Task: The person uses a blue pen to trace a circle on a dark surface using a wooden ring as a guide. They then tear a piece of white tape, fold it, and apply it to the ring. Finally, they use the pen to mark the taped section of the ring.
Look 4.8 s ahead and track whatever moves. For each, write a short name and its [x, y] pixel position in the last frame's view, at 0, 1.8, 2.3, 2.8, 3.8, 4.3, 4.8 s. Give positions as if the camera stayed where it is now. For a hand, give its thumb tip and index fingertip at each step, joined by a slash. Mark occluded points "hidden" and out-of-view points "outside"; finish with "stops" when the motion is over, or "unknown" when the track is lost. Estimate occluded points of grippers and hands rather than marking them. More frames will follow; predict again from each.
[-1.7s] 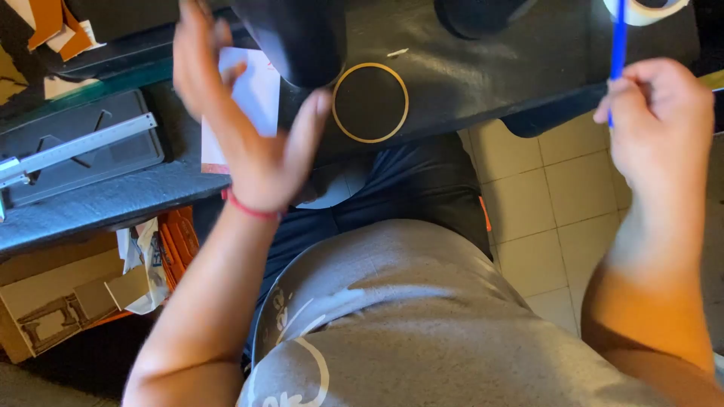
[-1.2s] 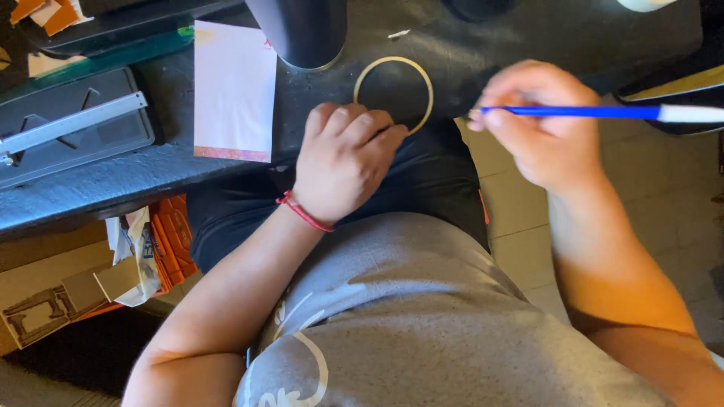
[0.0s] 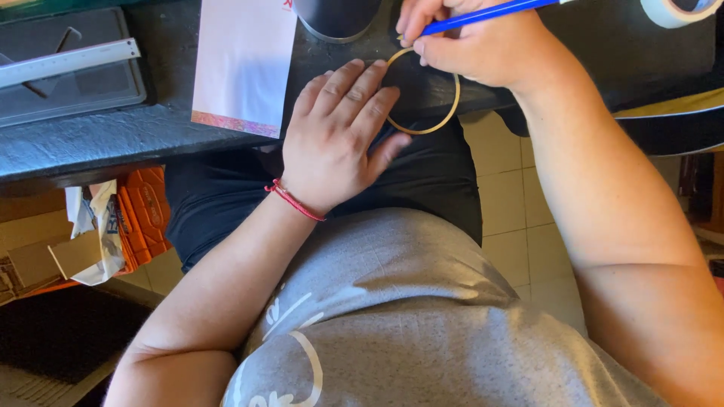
blue pen with white cap: [492, 14] hidden hidden [507, 5] [475, 11] [477, 10] [520, 37]
left hand: [412, 135]/[393, 91] [414, 133]/[390, 77] stops

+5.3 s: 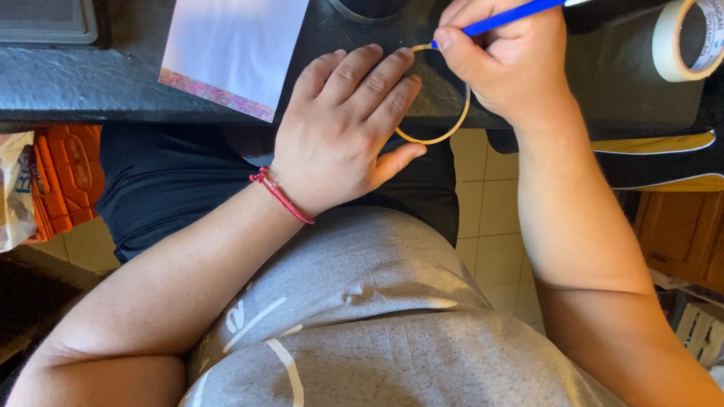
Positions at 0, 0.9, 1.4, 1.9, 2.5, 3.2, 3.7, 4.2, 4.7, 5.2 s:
blue pen with white cap: [515, 14] [541, 17] [622, 102] [562, 46] [533, 42] [533, 42] [533, 42] [533, 42] [533, 42] hidden
left hand: [432, 147]/[414, 77] [431, 146]/[413, 77] [423, 136]/[420, 82] [401, 142]/[410, 95] [104, 117]/[108, 90] unknown
right hand: [439, 24]/[445, 41] [452, 23]/[460, 46] [604, 111]/[600, 105] [582, 70]/[583, 44] [462, 122]/[459, 129] [305, 175]/[298, 177] [287, 191]/[277, 191] [274, 198]/[265, 199] [166, 255]/[141, 190] [223, 277]/[247, 277]

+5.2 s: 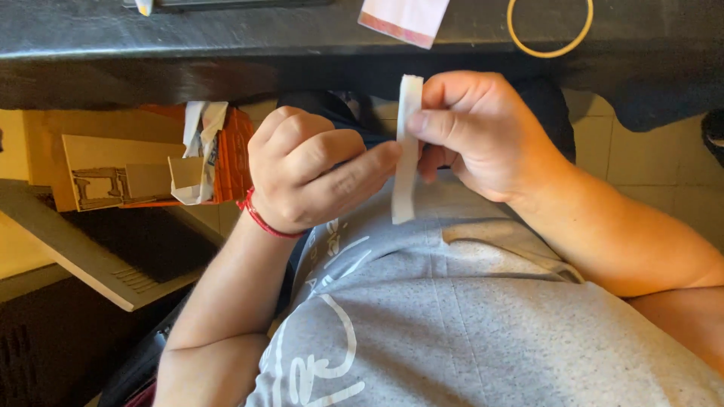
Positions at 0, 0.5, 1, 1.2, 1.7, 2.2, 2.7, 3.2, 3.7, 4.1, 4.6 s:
long strip of white masking tape: [406, 147] [469, 239] [455, 268] [452, 270] [459, 261] [449, 243] [467, 253] [466, 247] [465, 243] [466, 245] [470, 240]
left hand: [388, 156]/[394, 148] [436, 238]/[439, 231] [445, 226]/[453, 188] [455, 210]/[439, 201] [437, 177]/[427, 179] [426, 172]/[422, 175] [451, 214]/[446, 205] [453, 214]/[451, 206] [452, 209]/[451, 208] [454, 212]/[459, 209] [459, 215]/[461, 211]
right hand: [411, 121]/[421, 132] [457, 189]/[463, 173] [450, 221]/[454, 210] [453, 216]/[449, 195] [466, 265]/[455, 249] [460, 253]/[451, 244] [472, 232]/[468, 223] [462, 212]/[462, 210] [456, 205]/[456, 207] [457, 197]/[460, 207] [457, 193]/[458, 203]

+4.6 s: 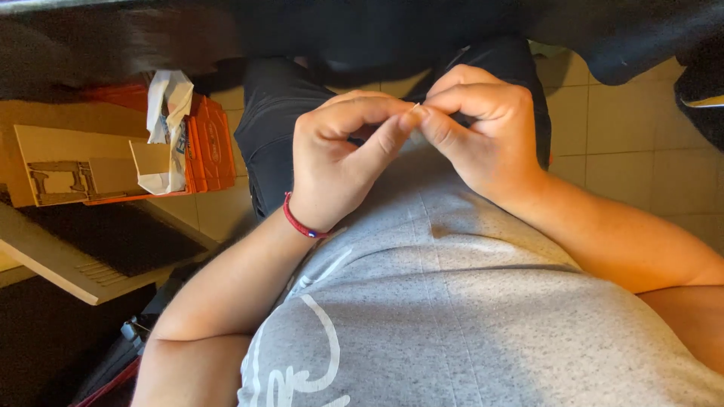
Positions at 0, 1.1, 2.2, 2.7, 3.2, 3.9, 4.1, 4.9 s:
long strip of white masking tape: [416, 119] [410, 102] [401, 101] [397, 103] [416, 117] [442, 40] outside outside
left hand: [414, 121]/[418, 121] [387, 98]/[397, 97] [374, 86]/[384, 85] [402, 113]/[404, 97] [418, 112]/[424, 115] [422, 24]/[420, 29] outside outside
right hand: [415, 108]/[419, 126] [403, 109]/[403, 101] [427, 107]/[406, 123] [402, 123]/[418, 137] [446, 115]/[443, 138] [489, 43]/[479, 39] outside outside

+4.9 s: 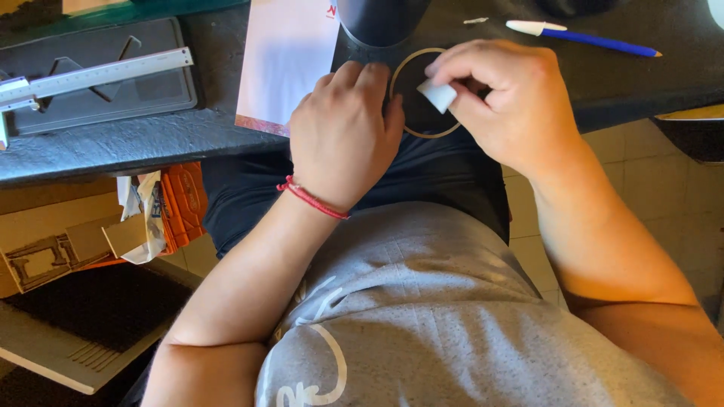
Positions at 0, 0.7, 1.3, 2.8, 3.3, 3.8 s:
thin wooden ring: [431, 93] [446, 119] [442, 126] [439, 123] [440, 127] [377, 192]
long strip of white masking tape: [438, 95] [434, 97] [440, 77] hidden hidden [342, 174]
left hand: [396, 99]/[377, 97] [417, 98]/[422, 89] [427, 77]/[410, 97] [435, 70]/[424, 69] [428, 90]/[425, 88] [331, 210]/[336, 189]
right hand: [443, 84]/[435, 87] [445, 83]/[431, 98] [452, 94]/[459, 80] [439, 82]/[445, 69] [450, 83]/[457, 82] [361, 175]/[360, 114]

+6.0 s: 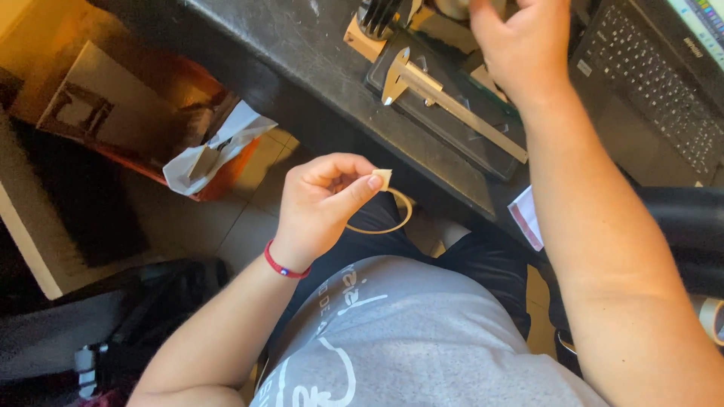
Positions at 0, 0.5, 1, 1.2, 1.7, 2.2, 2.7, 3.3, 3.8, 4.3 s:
thin wooden ring: [377, 209] [389, 216] [402, 211] [416, 219] [496, 297] [554, 384] outside outside outside outside
long strip of white masking tape: [381, 179] [396, 185] [410, 184] [424, 192] [508, 254] [577, 349] [614, 403] outside hidden hidden
short piece of white masking tape: hidden hidden hidden [495, 103] [527, 253] [591, 350] outside outside outside outside
left hand: [381, 178]/[380, 178] [398, 184]/[396, 181] [411, 182]/[407, 178] [424, 191]/[420, 191] [508, 259]/[504, 255] [575, 358]/[574, 347] outside/[612, 400] outside/[619, 405] outside outside

